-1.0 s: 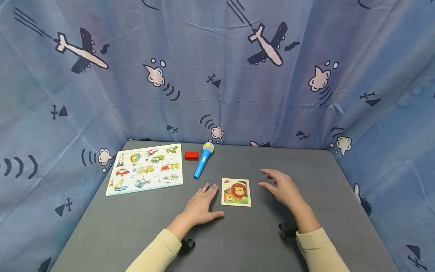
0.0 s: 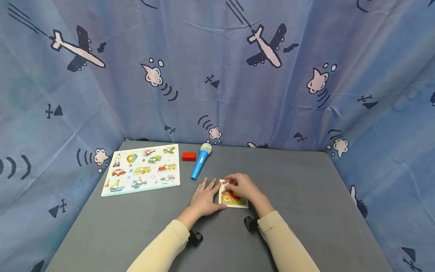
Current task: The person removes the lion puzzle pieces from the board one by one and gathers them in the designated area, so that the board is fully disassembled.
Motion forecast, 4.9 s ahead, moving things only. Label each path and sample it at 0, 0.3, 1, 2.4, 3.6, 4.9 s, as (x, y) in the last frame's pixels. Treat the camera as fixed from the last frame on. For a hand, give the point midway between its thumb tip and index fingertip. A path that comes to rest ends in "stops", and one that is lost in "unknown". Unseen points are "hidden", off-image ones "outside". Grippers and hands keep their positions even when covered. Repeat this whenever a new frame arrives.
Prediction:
cream puzzle piece with pink-red spot: (225, 184) (225, 183) (226, 184) (259, 175) (268, 184) (269, 184)
right hand: (232, 183) (231, 186) (231, 185) (264, 172) (275, 175) (238, 181)

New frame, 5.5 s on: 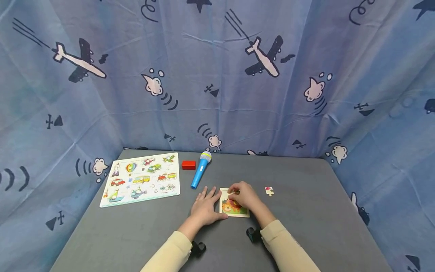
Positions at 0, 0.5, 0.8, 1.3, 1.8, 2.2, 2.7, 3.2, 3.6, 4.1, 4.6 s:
puzzle piece with brown lion mane top: (234, 194) (234, 193) (233, 192) (235, 186) (255, 183) (266, 183) (279, 187) (281, 190) stops
right hand: (235, 195) (236, 193) (236, 193) (242, 186) (264, 180) (274, 179) (288, 184) (290, 188) (284, 181) (267, 178) (251, 186)

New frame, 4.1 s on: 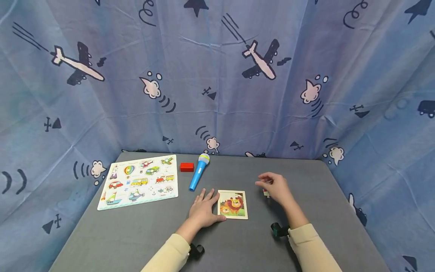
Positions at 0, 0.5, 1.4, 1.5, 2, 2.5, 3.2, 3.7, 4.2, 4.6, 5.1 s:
puzzle corner piece with mane and dark foliage: (239, 197) (239, 197) (240, 196) (239, 196) (242, 192) (263, 186) (288, 188) (292, 192) stops
right hand: (265, 179) (249, 187) (242, 198) (243, 198) (246, 192) (269, 179) (295, 182) (299, 188) (292, 179) (278, 177) (257, 181)

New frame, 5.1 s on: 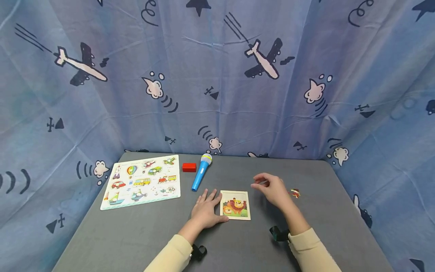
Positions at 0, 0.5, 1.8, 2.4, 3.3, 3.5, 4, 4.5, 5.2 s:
puzzle piece with green bush and cub ear: (227, 205) (227, 205) (227, 203) (228, 203) (247, 194) (258, 197) (273, 203) stops
right hand: (260, 181) (240, 189) (232, 202) (234, 202) (253, 191) (265, 195) (281, 201) (281, 201) (255, 193)

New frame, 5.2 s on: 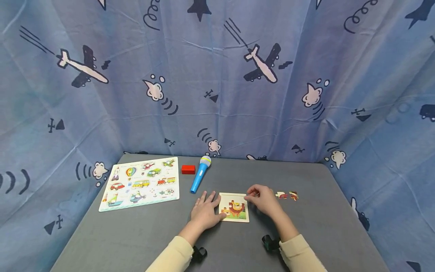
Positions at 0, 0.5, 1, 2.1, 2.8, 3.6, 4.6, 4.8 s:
puzzle piece with orange lion face: (235, 207) (235, 207) (234, 205) (241, 200) (277, 202) (285, 207) stops
right hand: (254, 195) (241, 199) (237, 203) (246, 195) (284, 196) (291, 203) (264, 192) (257, 194)

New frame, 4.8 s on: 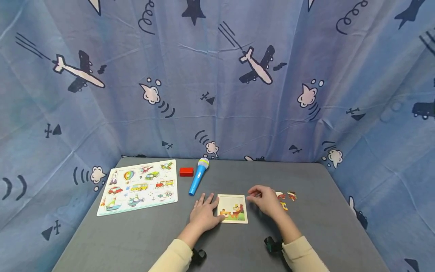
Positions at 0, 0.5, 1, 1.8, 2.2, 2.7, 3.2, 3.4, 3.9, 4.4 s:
puzzle edge piece with lion cheek and mane: (239, 208) (239, 207) (240, 205) (252, 199) (273, 202) (295, 206) stops
right hand: (255, 195) (244, 205) (245, 207) (256, 198) (283, 199) (304, 206) (305, 206) (303, 200) (280, 190) (261, 194)

